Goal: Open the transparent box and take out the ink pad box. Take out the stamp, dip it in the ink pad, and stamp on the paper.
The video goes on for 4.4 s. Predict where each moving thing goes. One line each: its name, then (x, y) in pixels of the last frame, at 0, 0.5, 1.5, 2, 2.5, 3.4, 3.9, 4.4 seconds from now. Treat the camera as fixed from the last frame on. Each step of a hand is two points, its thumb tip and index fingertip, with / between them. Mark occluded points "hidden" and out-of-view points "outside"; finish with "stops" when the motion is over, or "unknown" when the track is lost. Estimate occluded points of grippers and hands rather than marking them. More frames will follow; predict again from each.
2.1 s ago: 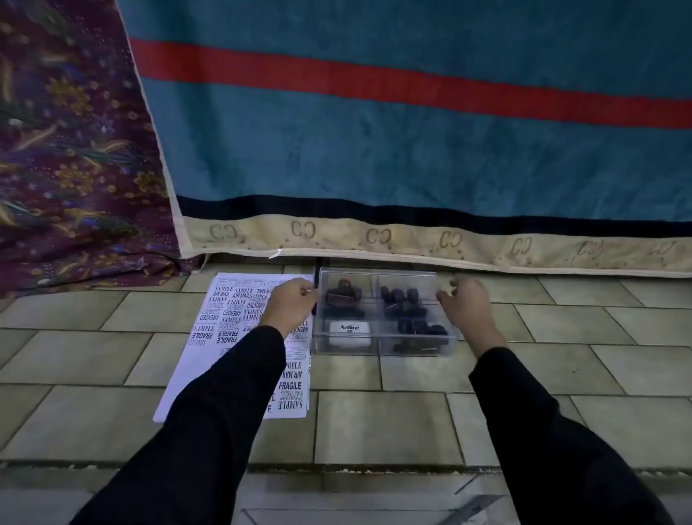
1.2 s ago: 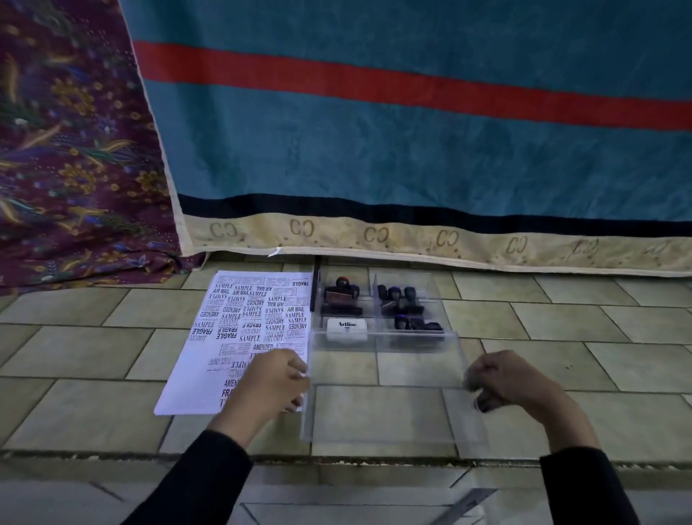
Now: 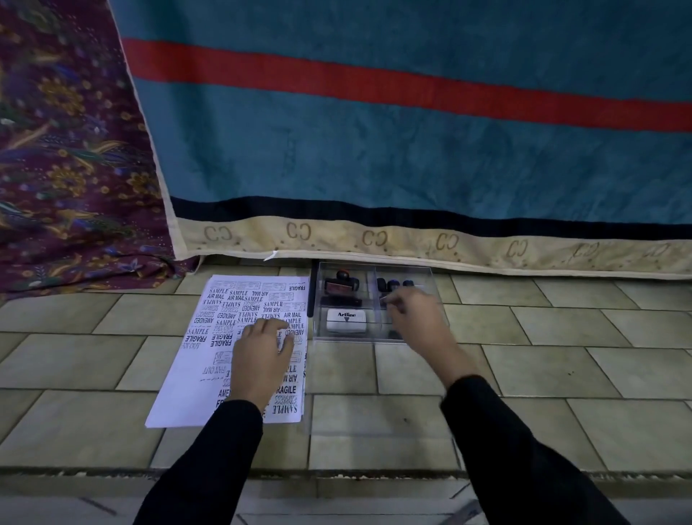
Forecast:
Artline ink pad case: (346, 320) (342, 321) (334, 377) stops
red-topped rubber stamp: (341, 284) (341, 284) (341, 284) (341, 284) (341, 284) (333, 285) (334, 269) (324, 335)
left hand: (289, 335)/(285, 327) (284, 340)/(283, 332) (331, 396)/(326, 352) (330, 397)/(323, 357) (333, 412)/(315, 329) (335, 410)/(316, 331) (334, 414)/(320, 333) (333, 407)/(323, 337)
right hand: (389, 304)/(382, 306) (356, 310)/(349, 307) (337, 365)/(334, 348) (336, 380)/(339, 361) (346, 331)/(351, 339) (335, 276)/(341, 266) (331, 270)/(332, 259) (330, 332)/(326, 312)

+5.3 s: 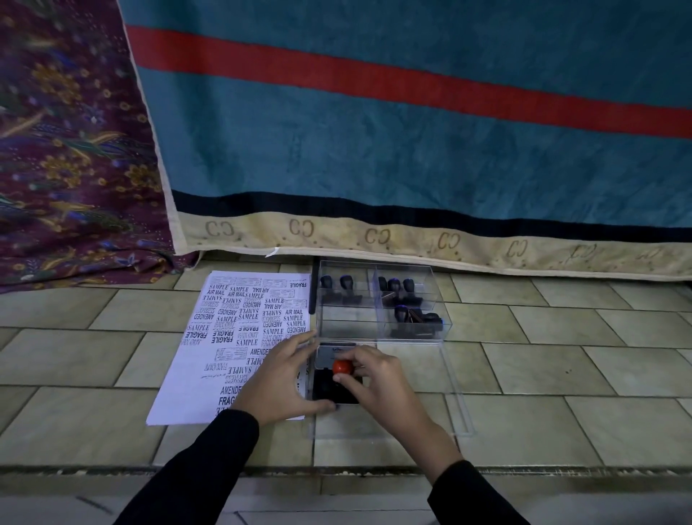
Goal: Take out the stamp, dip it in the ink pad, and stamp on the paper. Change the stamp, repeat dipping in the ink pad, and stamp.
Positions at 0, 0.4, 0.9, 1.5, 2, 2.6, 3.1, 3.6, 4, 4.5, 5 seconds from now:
red-topped rubber stamp: (339, 377) (338, 381) (339, 381) (339, 379) (279, 340) (194, 336) (188, 342) (187, 343) (189, 340) (343, 274) (354, 320)
left hand: (339, 405)/(324, 333) (338, 404)/(323, 334) (337, 407)/(322, 334) (270, 312)/(290, 313) (162, 355)/(180, 339) (162, 356)/(181, 338) (165, 353)/(176, 339) (161, 356)/(174, 340) (161, 356)/(175, 340) (155, 360)/(183, 337) (152, 358)/(178, 337)
right hand: (334, 374)/(335, 355) (332, 377)/(334, 364) (330, 384)/(334, 372) (333, 379)/(335, 363) (277, 340)/(278, 323) (196, 332)/(194, 318) (187, 338)/(187, 329) (192, 336)/(187, 328) (192, 336)/(187, 326) (347, 262)/(351, 252) (354, 300)/(353, 302)

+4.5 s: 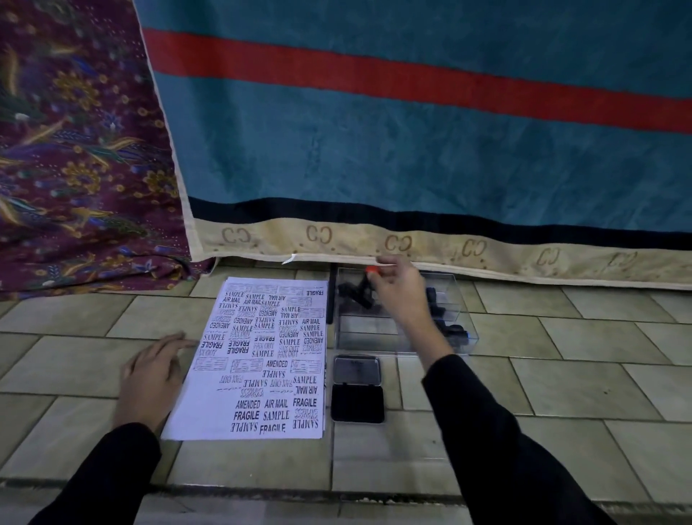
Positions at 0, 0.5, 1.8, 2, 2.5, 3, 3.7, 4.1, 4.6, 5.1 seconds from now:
red-topped rubber stamp: (363, 286) (374, 332) stops
purple-topped rubber stamp: (366, 297) (366, 297) (375, 288) (361, 348) (353, 395) (355, 390) (358, 396) (357, 389) (215, 351) (200, 363)
left hand: (170, 370)/(198, 347) (168, 368)/(194, 346) (364, 426)/(343, 346) (365, 426)/(340, 346) (364, 426)/(339, 345) (365, 429)/(341, 346) (361, 420)/(340, 345) (245, 321)/(258, 312) (170, 375)/(191, 351) (174, 374)/(186, 352)
right hand: (367, 271)/(371, 260) (373, 310)/(372, 312) (375, 286)/(377, 265) (362, 347)/(359, 323) (349, 393)/(346, 371) (351, 391)/(348, 368) (350, 397)/(347, 372) (353, 387)/(348, 366) (210, 351)/(213, 332) (194, 364)/(194, 348)

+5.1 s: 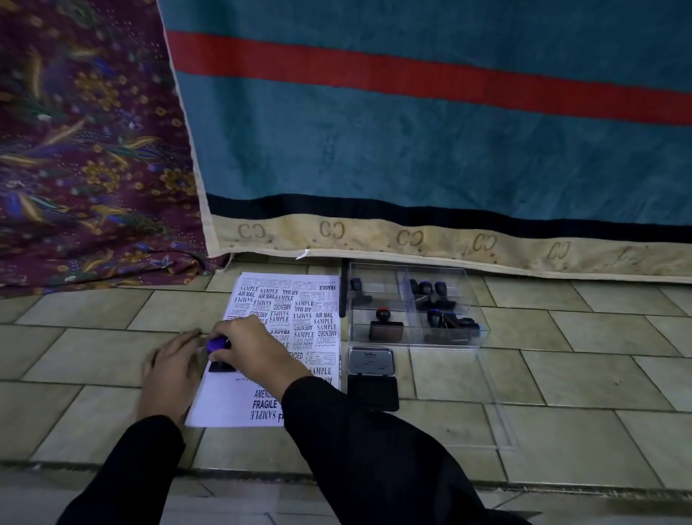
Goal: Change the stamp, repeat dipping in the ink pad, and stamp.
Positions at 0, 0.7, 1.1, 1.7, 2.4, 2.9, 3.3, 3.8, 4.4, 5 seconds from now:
purple-topped rubber stamp: (220, 354) (214, 358) (312, 282) (367, 312) (362, 316) stops
blue-topped rubber stamp: (359, 291) (359, 291) (359, 291) (359, 291) (357, 288) (366, 278) (375, 326) (373, 386) (372, 388) (350, 358)
left hand: (193, 365)/(205, 345) (193, 368)/(204, 346) (192, 350)/(197, 329) (375, 422)/(343, 335) (374, 418)/(348, 340) (374, 417)/(350, 341) (373, 410)/(350, 343) (373, 411)/(349, 345) (335, 369)/(350, 346) (183, 371)/(204, 347)
right hand: (215, 354)/(215, 340) (221, 359)/(217, 346) (311, 284)/(317, 267) (366, 305)/(371, 300) (356, 281)/(357, 282) (367, 276)/(366, 271) (373, 325)/(372, 305) (369, 382)/(368, 367) (369, 385)/(370, 373) (350, 352)/(347, 341)

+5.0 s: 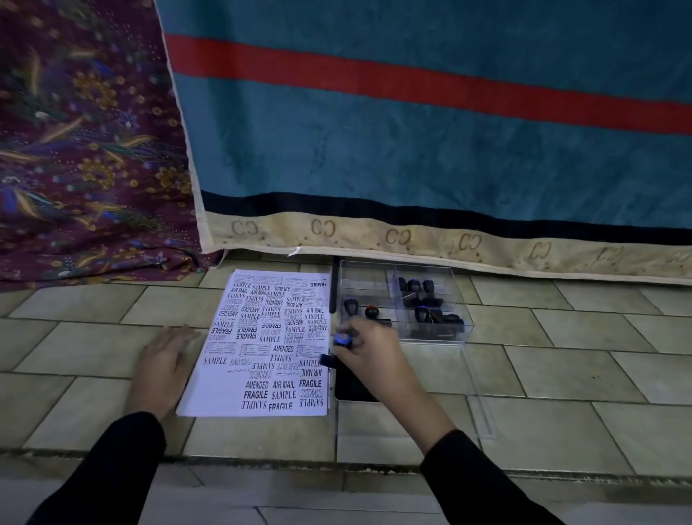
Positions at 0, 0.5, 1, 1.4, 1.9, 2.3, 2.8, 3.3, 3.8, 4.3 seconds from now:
blue-topped rubber stamp: (337, 349) (207, 350) (204, 358) (202, 362) (268, 306) (367, 297) (361, 302) (357, 305) stops
second purple-topped rubber stamp: (414, 289) (414, 289) (414, 289) (414, 289) (414, 289) (414, 289) (414, 289) (417, 286) (418, 281) (391, 298)
left hand: (175, 363)/(197, 340) (189, 355)/(200, 338) (186, 359)/(198, 341) (184, 363)/(198, 343) (172, 369)/(192, 336) (324, 374)/(309, 325) (368, 415)/(334, 333) (367, 408)/(337, 334) (365, 405)/(338, 335) (362, 400)/(338, 335)
right hand: (338, 344)/(336, 334) (210, 348)/(210, 338) (210, 353)/(208, 350) (213, 358)/(210, 357) (265, 309)/(264, 297) (366, 292)/(371, 287) (360, 302)/(360, 300) (422, 279)/(417, 278) (416, 276)/(416, 268) (387, 303)/(388, 284)

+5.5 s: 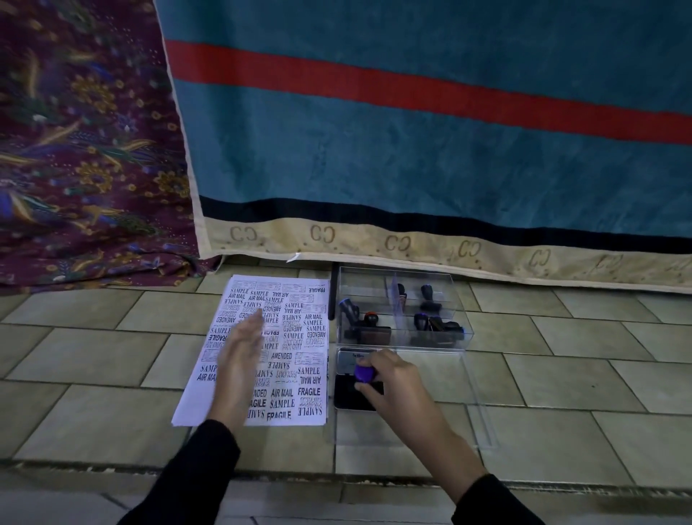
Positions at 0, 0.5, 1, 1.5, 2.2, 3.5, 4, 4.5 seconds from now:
second purple-topped rubber stamp: (362, 382) (234, 363) (222, 379) (219, 379) (385, 274) (377, 296) stops
second blue-topped rubber stamp: (428, 298) (428, 298) (428, 298) (428, 298) hidden (427, 292) (420, 293) (429, 276)
left hand: (252, 334)/(264, 315) (173, 374)/(194, 351) (174, 373)/(193, 350) (177, 372)/(191, 350) (269, 349)/(267, 325) (385, 416)/(347, 335) (383, 415)/(345, 335) (371, 374)/(345, 335)
right hand: (357, 381)/(358, 364) (229, 364)/(233, 343) (225, 375)/(226, 361) (229, 373)/(229, 370) (382, 269)/(391, 263) (429, 290)/(429, 291) (417, 290)/(420, 288) (426, 271)/(430, 264)

